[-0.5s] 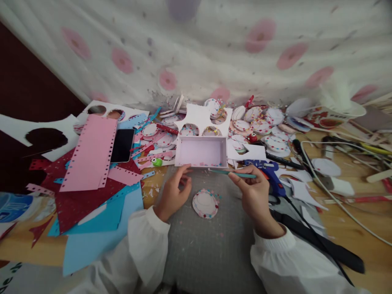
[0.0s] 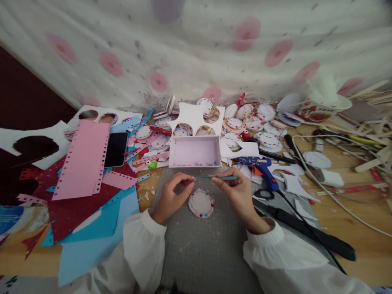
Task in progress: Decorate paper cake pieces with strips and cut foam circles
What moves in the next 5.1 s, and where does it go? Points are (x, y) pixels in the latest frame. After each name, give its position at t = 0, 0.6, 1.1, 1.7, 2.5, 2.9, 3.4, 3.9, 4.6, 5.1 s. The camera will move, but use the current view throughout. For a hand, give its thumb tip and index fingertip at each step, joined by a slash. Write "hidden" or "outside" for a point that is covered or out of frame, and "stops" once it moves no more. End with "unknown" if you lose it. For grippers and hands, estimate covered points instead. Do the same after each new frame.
teal tweezers: (219, 178) (219, 179) (236, 170) (221, 179) (219, 181) (219, 180) (219, 180) (224, 179) (181, 197) (180, 203)
left hand: (192, 184)/(194, 181) (191, 183)/(191, 183) (185, 176)/(184, 177) (192, 184)/(195, 181) (191, 183)/(192, 186) (191, 184)/(193, 186) (192, 184)/(194, 185) (191, 182)/(195, 187) (183, 178)/(182, 193) (187, 183)/(183, 197)
right hand: (212, 178)/(220, 179) (212, 179)/(221, 179) (232, 169)/(239, 171) (213, 179)/(222, 180) (212, 181)/(219, 181) (212, 180)/(219, 179) (212, 181)/(221, 180) (216, 179)/(225, 181) (251, 167)/(249, 167) (249, 170)/(265, 171)

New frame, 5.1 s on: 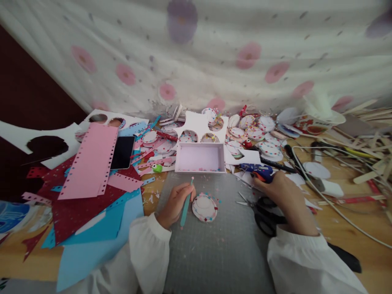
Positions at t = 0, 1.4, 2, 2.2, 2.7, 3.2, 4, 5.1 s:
teal tweezers: (186, 206) (186, 208) (186, 207) (186, 207) (188, 207) (196, 207) (224, 186) (218, 193)
blue hot glue gun: (262, 171) (230, 175) (228, 174) (229, 174) (263, 162) (264, 168) stops
left hand: (193, 186)/(189, 200) (197, 190)/(191, 203) (198, 188)/(191, 202) (198, 188)/(191, 201) (196, 187)/(191, 202) (195, 186)/(196, 196) (208, 213)/(206, 194) (212, 217)/(204, 194)
right hand: (253, 177)/(268, 179) (232, 185)/(233, 176) (233, 185)/(233, 179) (233, 185)/(234, 178) (258, 171)/(269, 168) (202, 209)/(190, 209) (220, 184)/(225, 186) (212, 192)/(219, 192)

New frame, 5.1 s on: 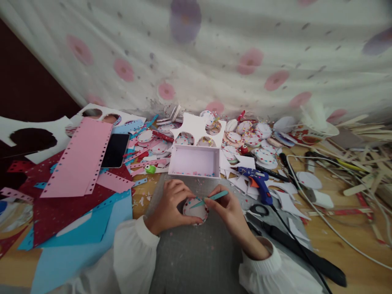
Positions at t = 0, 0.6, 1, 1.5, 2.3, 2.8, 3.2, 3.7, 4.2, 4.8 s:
white rectangular box: (194, 162) (194, 162) (194, 162) (194, 162) (194, 162) (195, 165) (201, 168) stops
teal tweezers: (210, 199) (219, 194) (236, 191) (213, 209) (236, 202) (248, 188) (228, 186) stops
left hand: (203, 224)/(196, 200) (203, 224)/(195, 200) (202, 220)/(196, 199) (202, 218)/(198, 198) (201, 220)/(197, 193) (184, 190)/(188, 180) (189, 197)/(192, 189) (183, 201)/(192, 189) stops
right hand: (205, 198)/(211, 199) (214, 193)/(220, 193) (233, 185)/(234, 187) (204, 206)/(193, 200) (222, 192)/(211, 186) (255, 173)/(240, 184) (222, 185)/(222, 183) (226, 186)/(222, 188) (223, 185)/(218, 189) (224, 184)/(221, 187)

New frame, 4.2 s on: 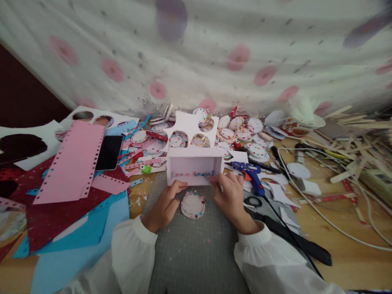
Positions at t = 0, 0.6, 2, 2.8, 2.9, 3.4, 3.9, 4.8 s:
teal tweezers: (217, 183) (219, 182) (213, 187) (213, 188) (215, 187) (186, 197) (171, 208) (171, 215)
blue hot glue gun: (250, 171) (250, 171) (250, 171) (250, 171) (250, 171) (250, 171) (248, 170) (218, 176)
left hand: (178, 200)/(187, 186) (178, 200)/(187, 187) (185, 190)/(188, 187) (185, 190)/(187, 192) (185, 190)/(186, 192) (185, 191)/(189, 200) (178, 188)/(175, 202) (183, 197)/(178, 210)
right hand: (217, 180)/(212, 185) (218, 180)/(215, 183) (209, 186)/(216, 186) (208, 188)/(214, 188) (209, 187)/(216, 188) (195, 212)/(185, 217) (242, 172)/(262, 172) (218, 186)/(228, 178)

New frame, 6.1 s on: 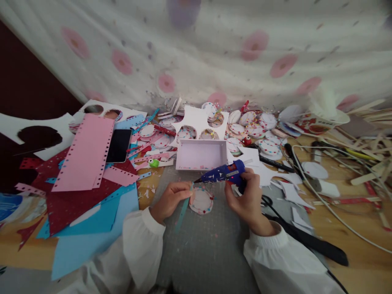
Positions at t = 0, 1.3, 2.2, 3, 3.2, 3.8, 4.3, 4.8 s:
teal tweezers: (184, 210) (200, 211) (221, 188) (216, 192) (217, 192) (217, 194) (216, 196) (218, 192)
blue hot glue gun: (227, 173) (259, 170) stops
left hand: (193, 192)/(190, 206) (199, 188)/(194, 199) (202, 205)/(200, 182) (204, 206)/(201, 183) stops
right hand: (228, 183)/(236, 175) (203, 204)/(193, 208) (213, 187)/(221, 188) (209, 191)/(215, 193) (208, 192)/(214, 194) (207, 193)/(214, 195) (207, 196)/(213, 198) (208, 192)/(215, 194)

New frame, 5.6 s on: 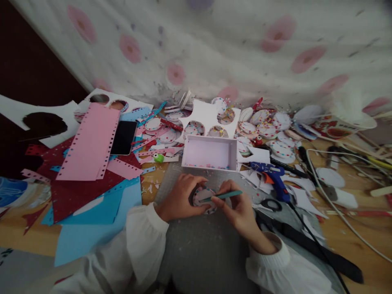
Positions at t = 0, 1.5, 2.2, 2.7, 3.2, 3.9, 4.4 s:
teal tweezers: (222, 196) (222, 214) (224, 194) (222, 193) (222, 191) (227, 200) (231, 189)
round decorated paper cake: (205, 201) (204, 197) (204, 199) (205, 199) (205, 199) (207, 183) (208, 185)
left hand: (209, 207)/(208, 184) (205, 201)/(207, 183) (209, 204)/(207, 184) (210, 204)/(208, 184) (209, 204)/(208, 185) (204, 200)/(204, 172) (202, 190)/(206, 186)
right hand: (213, 195)/(219, 198) (211, 211)/(217, 214) (213, 195)/(222, 197) (213, 194)/(222, 196) (214, 192)/(222, 194) (219, 199)/(218, 200) (229, 187)/(227, 188)

